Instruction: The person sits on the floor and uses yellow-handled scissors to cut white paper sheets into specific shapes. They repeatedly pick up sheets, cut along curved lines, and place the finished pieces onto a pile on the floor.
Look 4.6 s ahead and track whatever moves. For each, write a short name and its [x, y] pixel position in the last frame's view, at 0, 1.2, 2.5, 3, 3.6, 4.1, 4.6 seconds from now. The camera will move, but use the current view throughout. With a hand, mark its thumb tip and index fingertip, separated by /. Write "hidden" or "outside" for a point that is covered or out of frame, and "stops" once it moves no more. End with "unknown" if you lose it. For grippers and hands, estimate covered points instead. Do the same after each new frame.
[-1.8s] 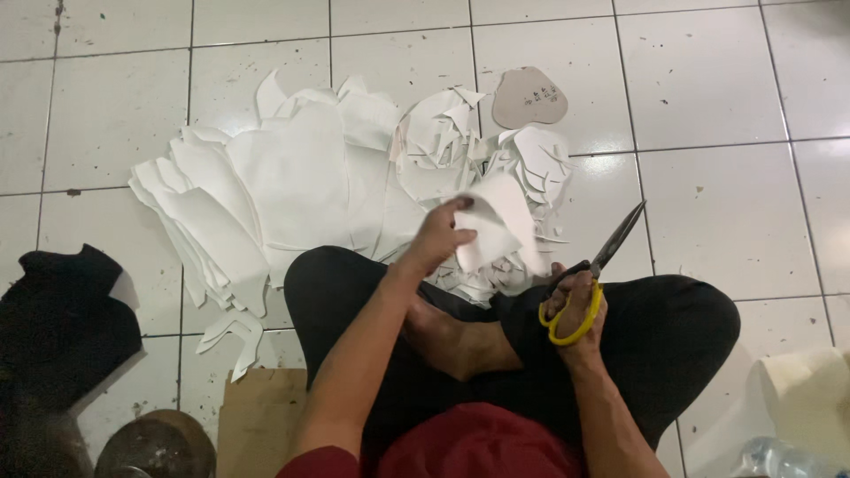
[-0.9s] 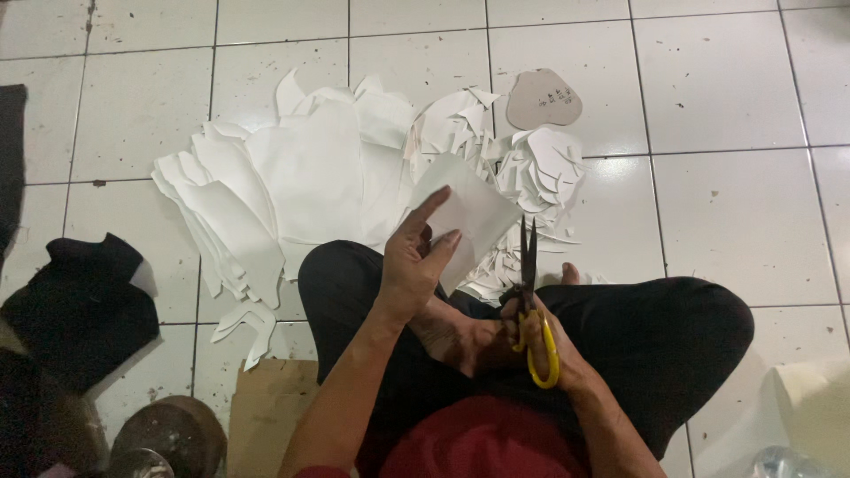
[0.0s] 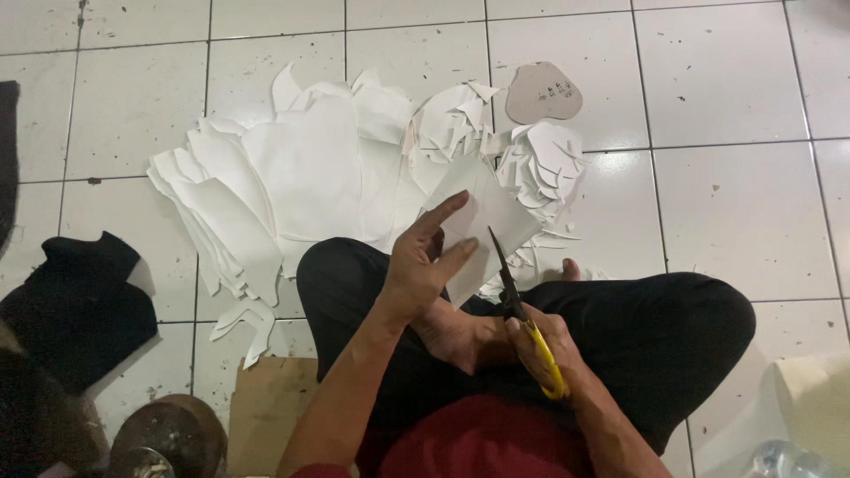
yellow-handled scissors: [518, 305] [532, 284] [537, 305] [546, 295] [535, 301] [542, 309] [541, 328]
white paper sheet: [478, 226] [510, 256] [473, 234] [502, 246] [485, 281] [499, 278] [506, 281]
left hand: [474, 246]/[464, 194] [506, 258]/[503, 218] [475, 254]/[485, 210] [516, 264]/[511, 221] [491, 265]/[500, 236] [494, 252]/[505, 230] [499, 256]/[503, 229]
right hand: [508, 321]/[514, 336] [515, 312]/[502, 318] [532, 327]/[515, 324] [543, 304]/[518, 316] [527, 329]/[522, 328] [512, 317]/[510, 328] [507, 322]/[505, 305]

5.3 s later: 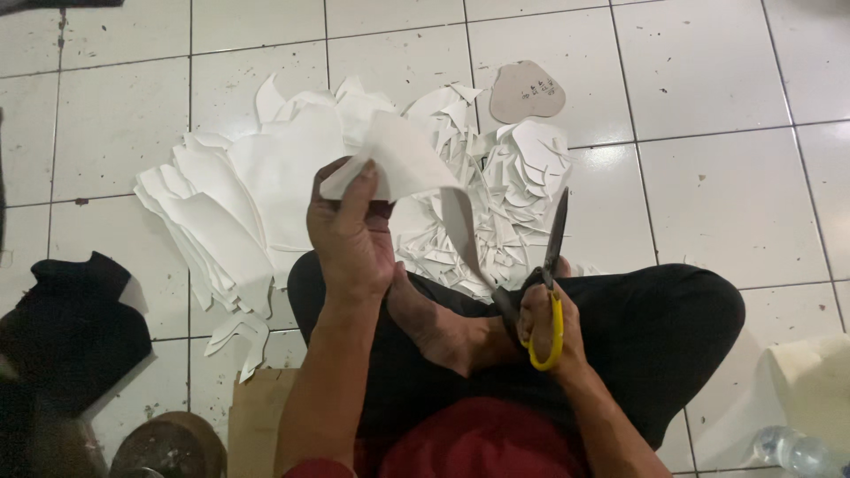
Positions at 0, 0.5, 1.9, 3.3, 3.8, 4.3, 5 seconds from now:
yellow-handled scissors: [549, 279] [511, 297] [505, 297] stops
white paper sheet: [405, 166] [448, 219] [458, 221] stops
left hand: [365, 176]/[352, 166] [453, 241]/[442, 206] [470, 248]/[449, 205] [464, 250]/[458, 195] stops
right hand: [537, 283]/[520, 305] [497, 310]/[492, 330] [491, 309]/[482, 315] stops

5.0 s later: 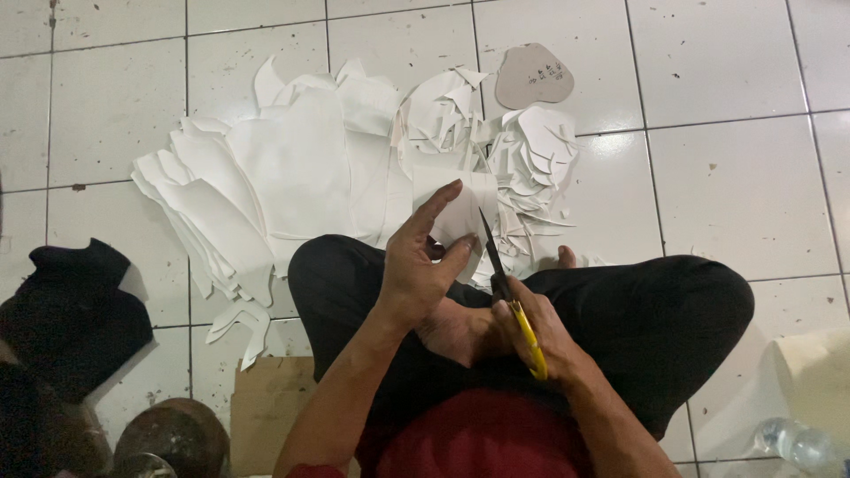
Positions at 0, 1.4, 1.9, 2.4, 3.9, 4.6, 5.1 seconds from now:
yellow-handled scissors: [505, 289] [505, 289] [505, 291] [507, 290] [509, 290] [508, 290] [523, 287]
white paper sheet: [460, 215] [463, 219] [462, 218] [465, 219] [466, 219] [465, 220] [478, 226]
left hand: [470, 239]/[459, 186] [472, 241]/[460, 192] [470, 241]/[458, 190] [472, 242]/[466, 192] [472, 242]/[468, 190] [467, 239]/[466, 191] [481, 248]/[467, 212]

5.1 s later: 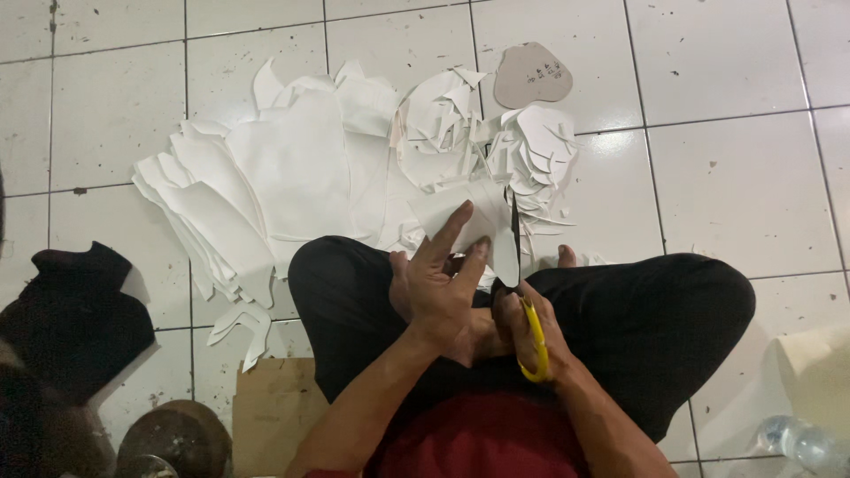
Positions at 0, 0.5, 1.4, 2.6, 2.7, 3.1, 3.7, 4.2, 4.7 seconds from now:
yellow-handled scissors: [522, 287] [526, 283] [511, 295] [511, 293] [511, 293] [515, 301] [521, 301] [527, 307] [522, 302]
white paper sheet: [475, 226] [481, 225] [462, 233] [464, 228] [464, 228] [464, 235] [470, 238] [471, 245] [466, 259]
left hand: [479, 249]/[464, 212] [469, 239]/[456, 204] [458, 248]/[461, 205] [460, 247]/[462, 199] [462, 245]/[461, 198] [451, 231]/[444, 184] [461, 245]/[452, 191] [463, 251]/[458, 193] [448, 233]/[442, 185]
right hand: [504, 298]/[496, 318] [523, 289]/[509, 313] [505, 313]/[499, 320] [503, 308]/[495, 317] [505, 306]/[499, 321] [503, 314]/[497, 329] [497, 312]/[494, 311] [498, 316]/[500, 275] [501, 329]/[490, 304]

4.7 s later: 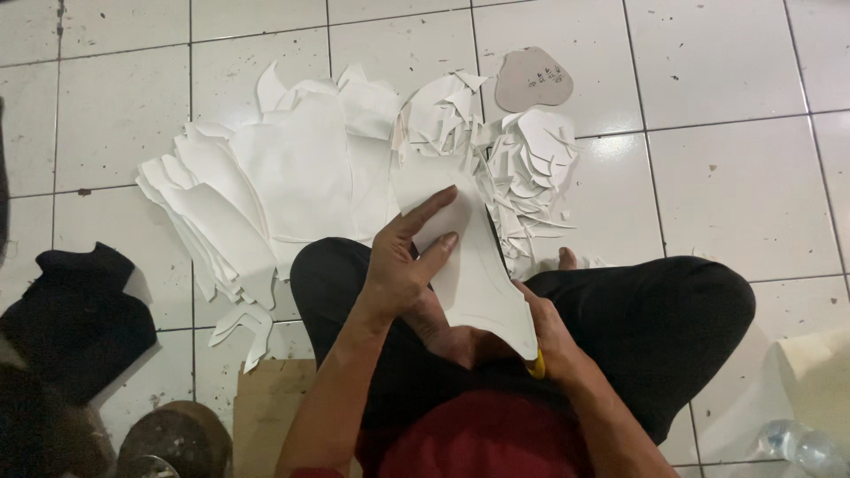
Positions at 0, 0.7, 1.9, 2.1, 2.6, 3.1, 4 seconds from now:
yellow-handled scissors: [523, 303] [504, 291] [511, 292] [506, 292] [514, 289] [510, 296] [518, 293]
white paper sheet: [467, 259] [453, 246] [459, 250] [458, 237] [468, 237] [466, 249] [484, 236]
left hand: [450, 234]/[445, 186] [449, 242]/[442, 201] [452, 234]/[447, 210] [453, 249]/[452, 191] [465, 261]/[468, 201] [455, 235]/[455, 187] [481, 254]/[474, 201]
right hand: [502, 330]/[491, 305] [493, 308]/[483, 316] [503, 305]/[501, 320] [498, 315]/[492, 314] [506, 301]/[495, 309] [500, 313]/[498, 328] [503, 302]/[497, 316]

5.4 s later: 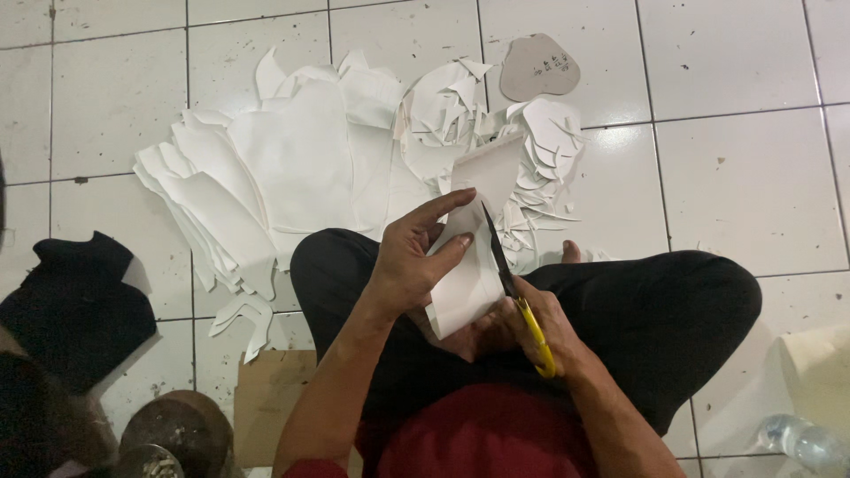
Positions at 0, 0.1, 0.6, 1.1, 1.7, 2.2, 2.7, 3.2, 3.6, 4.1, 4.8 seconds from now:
yellow-handled scissors: [511, 288] [511, 288] [513, 287] [509, 286] [515, 286] [513, 286] [511, 285] [507, 285] [518, 275] [551, 263] [520, 280]
white paper sheet: [475, 250] [476, 249] [476, 251] [474, 251] [488, 249] [475, 257] [472, 262] [472, 263] [472, 289] [453, 255] [450, 202]
left hand: [467, 238]/[471, 195] [466, 238]/[470, 191] [469, 236]/[473, 206] [466, 236]/[469, 209] [478, 231]/[475, 206] [474, 249]/[480, 218] [469, 247]/[477, 217] [468, 247]/[478, 216] [487, 260]/[498, 233] [452, 215]/[407, 158] [456, 209]/[443, 181]
right hand: [502, 299]/[492, 304] [504, 299]/[495, 303] [502, 296]/[497, 309] [504, 301]/[500, 313] [507, 296]/[491, 311] [504, 308]/[491, 284] [505, 300]/[492, 302] [503, 307]/[495, 310] [513, 289]/[509, 304] [544, 270]/[524, 294] [500, 301]/[505, 307]

